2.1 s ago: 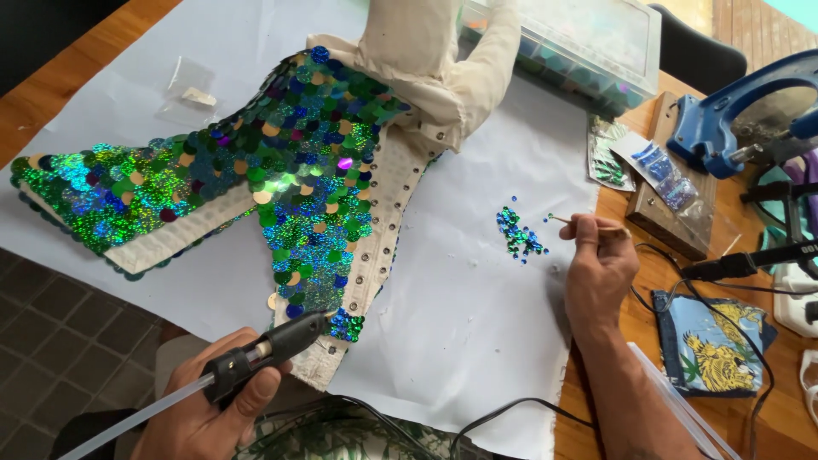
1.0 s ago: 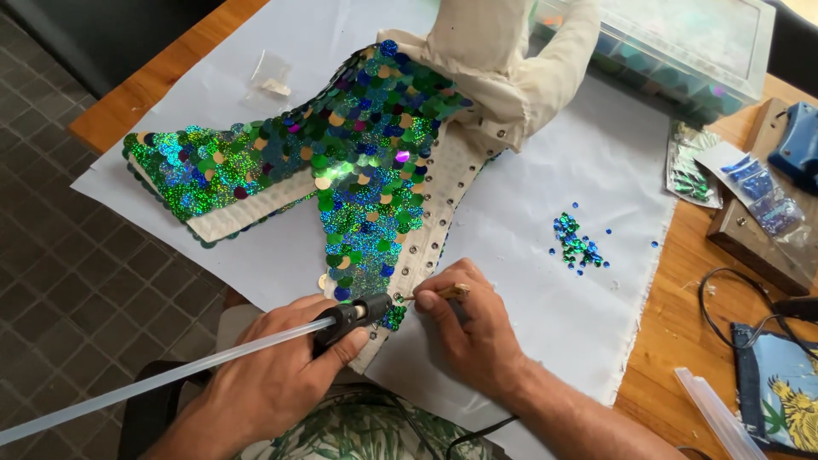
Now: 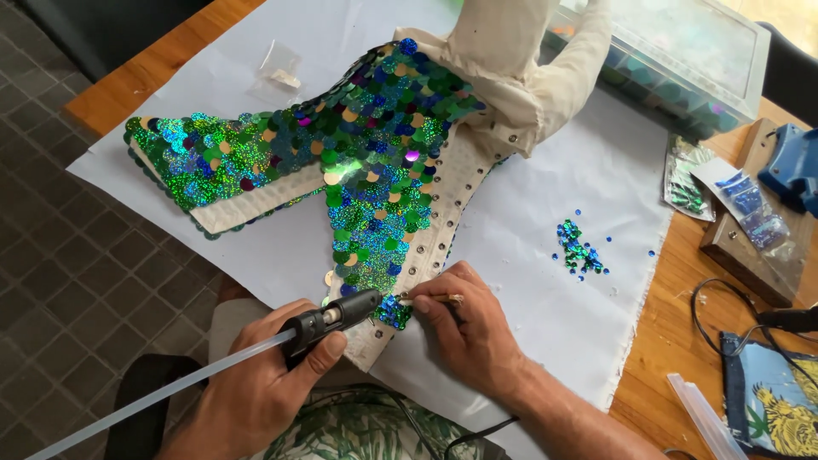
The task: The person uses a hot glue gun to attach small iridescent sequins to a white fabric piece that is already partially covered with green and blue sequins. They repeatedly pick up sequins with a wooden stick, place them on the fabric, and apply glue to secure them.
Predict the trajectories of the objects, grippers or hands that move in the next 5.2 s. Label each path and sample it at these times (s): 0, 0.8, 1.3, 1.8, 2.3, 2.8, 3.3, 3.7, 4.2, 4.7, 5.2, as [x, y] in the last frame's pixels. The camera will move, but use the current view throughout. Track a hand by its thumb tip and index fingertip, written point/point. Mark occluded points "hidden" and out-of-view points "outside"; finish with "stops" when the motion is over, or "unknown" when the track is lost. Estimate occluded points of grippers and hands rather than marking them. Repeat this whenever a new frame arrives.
black hot glue gun: [327, 319] [317, 334] [322, 333] [321, 336] [325, 328] [329, 331] [330, 326] [345, 327] [361, 317] [366, 320] [348, 323]
wooden picker stick: [436, 298] [649, 259] [639, 257] [612, 265] [631, 264] [634, 255] [640, 256] [577, 274] [472, 288] [458, 296] [445, 301]
small green sequin: hidden hidden hidden hidden hidden hidden hidden [515, 272] [424, 297] [415, 300] [406, 304]
left hand: [340, 329]/[324, 353] [330, 350]/[336, 353] [335, 354]/[325, 360] [332, 353]/[328, 358] [334, 341]/[328, 354] [337, 345]/[323, 360] [336, 338]/[330, 343] [355, 339]/[334, 360] [374, 331]/[360, 337] [379, 333]/[373, 334] [360, 336]/[335, 359]
right hand: [422, 298]/[413, 296] [638, 249]/[627, 257] [624, 249]/[614, 253] [602, 258]/[598, 257] [618, 253]/[605, 255] [622, 246]/[611, 253] [627, 243]/[613, 247] [563, 260]/[545, 282] [459, 287]/[445, 301] [445, 295]/[435, 299] [433, 301]/[421, 302]

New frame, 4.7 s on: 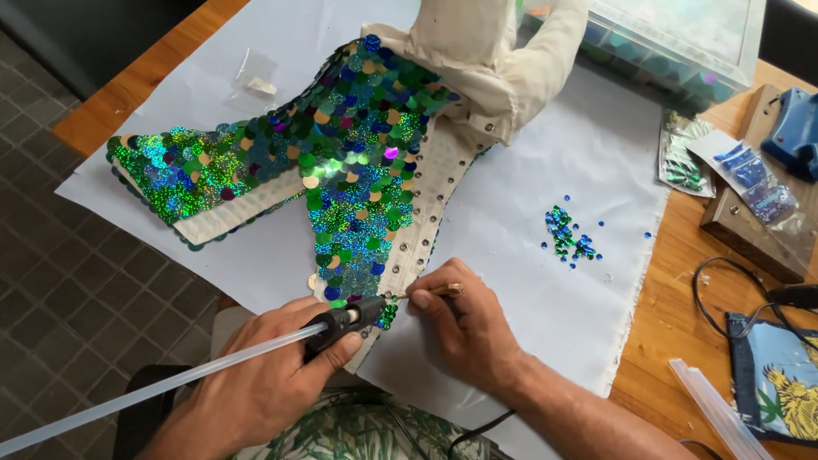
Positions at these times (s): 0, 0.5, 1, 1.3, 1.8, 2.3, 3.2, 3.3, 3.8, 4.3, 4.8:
black hot glue gun: [345, 321] [326, 325] [318, 325] [309, 329] [315, 334] [317, 334] [347, 322] [349, 321] [350, 321] [318, 323] [315, 320]
wooden picker stick: [435, 291] [421, 297] [424, 294] [538, 258] [623, 242] [624, 243] [489, 290] [490, 291] [441, 297] [423, 297] [435, 295]
small green sequin: hidden hidden hidden hidden hidden hidden [442, 283] [440, 286] [403, 302] hidden hidden
left hand: [357, 333]/[355, 335] [337, 338]/[317, 362] [326, 335]/[311, 363] [320, 339]/[296, 367] [319, 354]/[333, 327] [317, 351]/[327, 320] [361, 335]/[342, 347] [362, 334]/[345, 345] [367, 335]/[341, 350] [329, 334]/[307, 362] [323, 334]/[314, 358]
right hand: [421, 291]/[412, 296] [408, 298]/[398, 300] [411, 295]/[400, 295] [520, 254]/[506, 262] [608, 231]/[598, 245] [600, 234]/[598, 242] [474, 284]/[466, 289] [473, 287]/[464, 294] [428, 295]/[420, 301] [406, 297]/[404, 303] [422, 291]/[411, 296]

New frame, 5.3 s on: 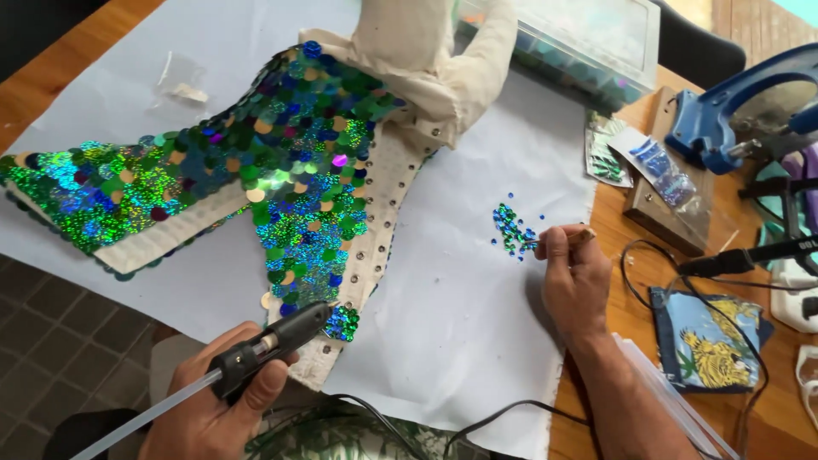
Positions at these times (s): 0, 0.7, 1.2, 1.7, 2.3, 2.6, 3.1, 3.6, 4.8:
black hot glue gun: [267, 346] [267, 347] [275, 339] [309, 333] [316, 332] [296, 342] [269, 347] [272, 345] [278, 349]
wooden picker stick: [569, 238] [555, 245] [560, 249] [423, 275] [406, 290] [397, 296] [383, 303] [441, 276] [567, 246]
small blue sequin: [520, 258] [521, 258] [511, 258] [382, 299] [368, 307] [357, 307] hidden hidden hidden
left hand: [278, 361]/[290, 349] [277, 366]/[290, 344] [285, 351]/[298, 357] [325, 343]/[305, 361] [331, 343]/[306, 359] [308, 353]/[299, 369] [280, 359]/[257, 391] [283, 360]/[271, 385] [281, 368]/[271, 336]
right hand: [555, 230]/[546, 243] [544, 237]/[540, 251] [551, 239]/[538, 253] [411, 273]/[408, 300] [392, 292]/[387, 302] [381, 298]/[376, 304] [369, 304]/[367, 308] [425, 272]/[413, 288] [556, 236]/[542, 245]

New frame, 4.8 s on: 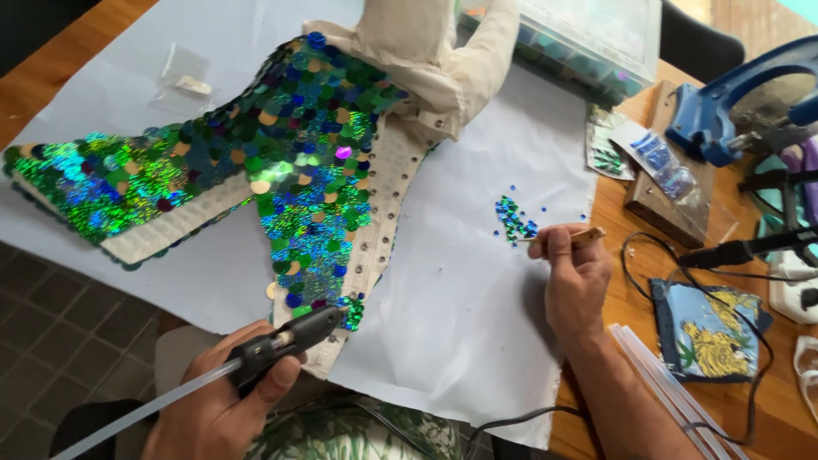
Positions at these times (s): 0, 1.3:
black hot glue gun: [282, 341] [326, 326]
wooden picker stick: [569, 238] [407, 290]
small blue sequin: [514, 243] [370, 300]
left hand: [286, 358]/[275, 328] [339, 339]/[313, 344]
right hand: [557, 228]/[543, 237] [395, 290]/[387, 298]

